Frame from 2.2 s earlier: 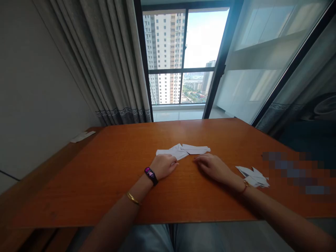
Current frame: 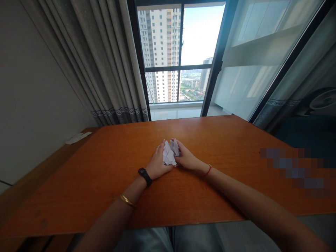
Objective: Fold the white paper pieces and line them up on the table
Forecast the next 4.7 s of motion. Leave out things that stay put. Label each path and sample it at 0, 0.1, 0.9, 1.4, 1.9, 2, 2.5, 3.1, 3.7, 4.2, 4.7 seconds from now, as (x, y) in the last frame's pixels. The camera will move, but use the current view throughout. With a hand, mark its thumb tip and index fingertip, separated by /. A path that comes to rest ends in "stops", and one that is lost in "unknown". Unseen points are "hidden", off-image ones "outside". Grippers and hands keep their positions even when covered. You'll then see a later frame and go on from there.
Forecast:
white folded paper airplane: hidden hidden hidden hidden hidden hidden hidden hidden hidden (162, 153) (154, 138)
left hand: (173, 166)/(165, 141) (172, 160)/(165, 139) (162, 155)/(163, 141) (164, 150)/(167, 146) (163, 149)/(154, 135) (168, 153)/(159, 135) (159, 146)/(155, 137) (161, 150)/(164, 146) (159, 145)/(153, 136) (161, 156)/(160, 149) (151, 141)/(154, 140)
right hand: (173, 158)/(172, 140) (173, 155)/(174, 136) (173, 181)/(172, 162) (178, 152)/(179, 143) (183, 144)/(184, 137) (182, 147)/(181, 140) (180, 188)/(170, 169) (189, 142)/(191, 138) (188, 146)/(188, 139) (179, 167)/(175, 149) (180, 159)/(177, 153)

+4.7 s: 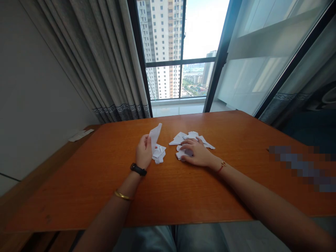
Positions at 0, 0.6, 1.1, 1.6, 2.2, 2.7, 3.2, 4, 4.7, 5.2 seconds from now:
white folded paper airplane: (155, 135) (173, 163) (171, 164) (168, 147) (168, 160) (173, 156) (178, 154) (160, 150) stops
white folded paper airplane: (178, 139) (177, 139) (183, 134) (186, 137) (175, 146) (175, 151) (179, 152) (160, 150) hidden hidden
left hand: (152, 138)/(155, 137) (174, 158)/(166, 152) (177, 163)/(167, 157) (169, 151)/(167, 152) (175, 151)/(173, 148) (179, 154)/(175, 140) (181, 158)/(179, 149) (159, 143)/(162, 146) (158, 142)/(162, 147) (156, 141)/(161, 146)
right hand: (182, 157)/(179, 150) (180, 143)/(179, 141) (179, 127)/(181, 128) (193, 137)/(196, 141) (184, 148)/(185, 147) (180, 152)/(185, 154) (180, 149)/(184, 148) (201, 137)/(199, 136) (188, 150)/(187, 148) (201, 131)/(201, 130)

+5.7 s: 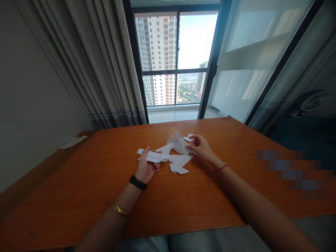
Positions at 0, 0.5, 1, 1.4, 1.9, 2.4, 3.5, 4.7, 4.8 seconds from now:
white folded paper airplane: (155, 156) (150, 154) (158, 158) (159, 158) (164, 160) (168, 162) (173, 157) (209, 130) (209, 130)
square folded paper envelope: (181, 144) (188, 147) (195, 150) (199, 157) stops
left hand: (150, 147)/(155, 152) (145, 145)/(150, 150) (158, 150)/(161, 152) (172, 165)/(169, 156) (170, 160)/(168, 154) (166, 160)/(164, 153) (167, 159)/(167, 162) (170, 166)/(172, 161) (165, 163)/(166, 160)
right hand: (187, 146)/(189, 140) (192, 143)/(195, 140) (200, 135)/(202, 131) (173, 159)/(175, 154) (171, 166)/(171, 159) (176, 162)/(174, 158) (177, 152)/(177, 153) (192, 140)/(199, 140) (190, 143)/(196, 143)

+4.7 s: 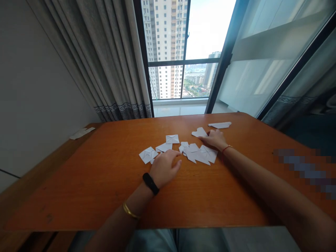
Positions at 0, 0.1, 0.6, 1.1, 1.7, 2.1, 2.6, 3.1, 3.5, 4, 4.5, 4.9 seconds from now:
white folded paper heart: (200, 133) (199, 133) (197, 137) (192, 130) (144, 144) (159, 145) (163, 148) (163, 148) (175, 155) (183, 150) (180, 150) (180, 149)
square folded paper envelope: (148, 155) (148, 155) (162, 153) hidden hidden hidden hidden hidden (156, 157) stops
left hand: (179, 161)/(181, 155) (173, 158)/(174, 155) (168, 156)/(163, 145) (170, 149)/(170, 146) (150, 141)/(150, 140) (166, 142)/(174, 142) (166, 146)/(169, 145) (163, 143)/(168, 144) (170, 144)/(184, 150) (180, 155)/(177, 146) (180, 159)/(178, 154) (181, 160)/(180, 161)
right hand: (201, 135)/(208, 135) (198, 138)/(205, 138) (191, 154)/(197, 151) (191, 131)/(194, 131) (174, 149)/(172, 146) (177, 144)/(179, 147) (189, 145)/(192, 140) (195, 138)/(198, 139) (176, 151)/(179, 152) (184, 151)/(186, 152) (181, 153)/(182, 150) (180, 153)/(180, 156)

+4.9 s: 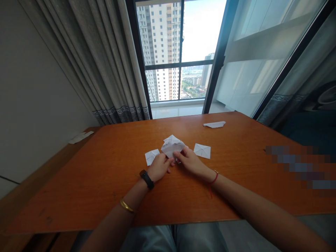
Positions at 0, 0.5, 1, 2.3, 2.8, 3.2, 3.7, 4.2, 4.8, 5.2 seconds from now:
white folded paper heart: (173, 148) (177, 146) (178, 143) (223, 133) (226, 132) stops
square folded paper envelope: (202, 150) (202, 150) (202, 150) (202, 150) (202, 151) (202, 151) (190, 134) (177, 138) (155, 144) (151, 146)
square folded paper envelope: (152, 156) (152, 156) (152, 156) (152, 156) (153, 157) (154, 157) (168, 143) (168, 147) (155, 148) hidden
square folded paper envelope: (171, 140) (171, 140) (171, 140) (171, 140) (171, 140) (171, 140) (171, 140) (171, 140) (171, 140) (161, 140)
left hand: (175, 159)/(175, 160) (175, 154)/(171, 153) (177, 156)/(174, 157) (177, 158)/(177, 155) (163, 148)/(164, 148) (154, 159)/(150, 151) (166, 150)/(168, 145) (170, 153)/(168, 146) (155, 147)/(154, 141) (154, 144)/(154, 141)
right hand: (175, 152)/(175, 155) (175, 150)/(177, 155) (177, 148)/(179, 152) (226, 133)/(234, 131) unknown

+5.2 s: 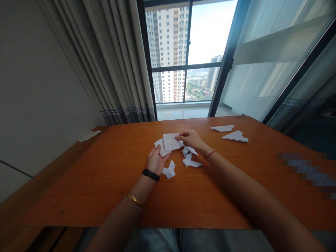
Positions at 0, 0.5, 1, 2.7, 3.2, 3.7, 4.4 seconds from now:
square folded paper envelope: (162, 148) (166, 148) (163, 148) (189, 148) (219, 150) (248, 151) (248, 151)
square folded paper envelope: (172, 141) (176, 143) (179, 144) hidden hidden hidden hidden
small folded paper butterfly: (170, 170) (170, 170) (170, 170) (170, 170) (170, 170) (174, 168) (180, 164)
small folded paper butterfly: (189, 150) (189, 150) (189, 150) (189, 150) (189, 150) (189, 154) (201, 156)
left hand: (162, 145)/(163, 143) (161, 146)/(163, 143) (161, 146)/(160, 144) (177, 150)/(177, 147) (174, 148)/(175, 149) unknown
right hand: (175, 137)/(179, 139) (178, 145)/(172, 146) (178, 142)/(185, 139) (194, 144)/(196, 146) unknown

